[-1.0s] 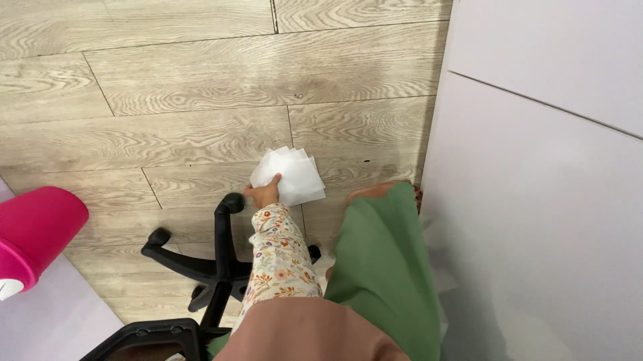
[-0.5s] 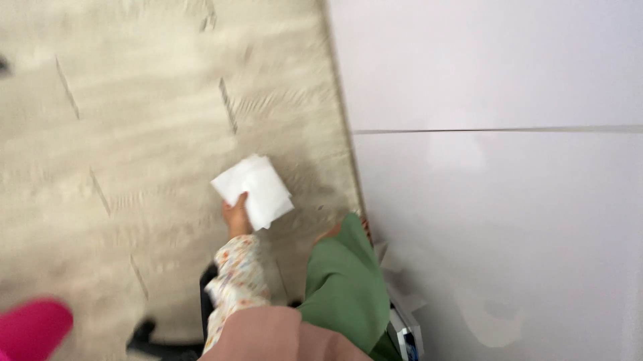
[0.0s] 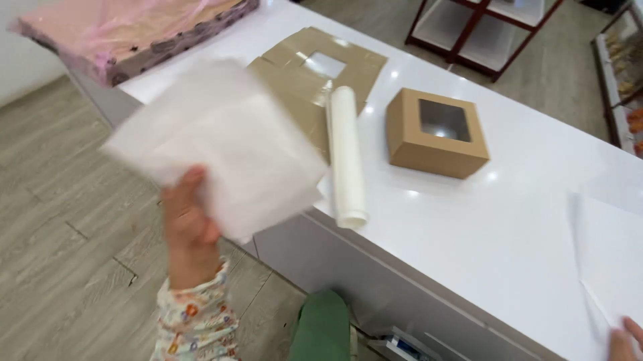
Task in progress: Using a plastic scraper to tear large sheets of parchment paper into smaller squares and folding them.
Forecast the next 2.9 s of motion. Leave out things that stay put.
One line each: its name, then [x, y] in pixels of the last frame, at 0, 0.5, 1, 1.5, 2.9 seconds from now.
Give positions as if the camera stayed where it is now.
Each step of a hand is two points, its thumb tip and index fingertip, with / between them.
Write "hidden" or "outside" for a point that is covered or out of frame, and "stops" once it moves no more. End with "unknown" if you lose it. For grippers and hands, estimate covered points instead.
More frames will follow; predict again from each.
stack of white parchment squares: [221, 148] [482, 212] [455, 95] stops
loosely rolled white parchment paper: [346, 155] [346, 155] outside outside outside
left hand: [202, 171]/[186, 147] [462, 177]/[465, 143] [334, 44]/outside outside [516, 235]/[517, 149]
right hand: [615, 328]/[625, 317] [575, 311]/[571, 302] [553, 249]/[553, 232] [625, 317]/[624, 298] [554, 223]/[554, 187]

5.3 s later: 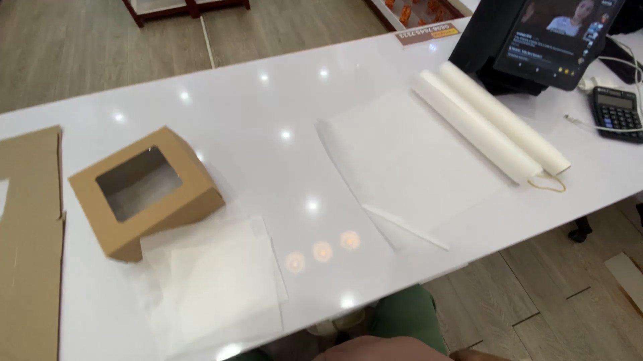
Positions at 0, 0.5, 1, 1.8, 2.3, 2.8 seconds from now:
stack of white parchment squares: [216, 286] [216, 286] [216, 286] [206, 267] [311, 190] [413, 222]
assembled brown box with window: [146, 193] [146, 193] [127, 161] [119, 164] stops
right hand: [451, 354]/outside [387, 358]/outside [400, 336]/[395, 345] [234, 265]/[250, 233] [335, 181]/[341, 183] [414, 222]/[413, 208]

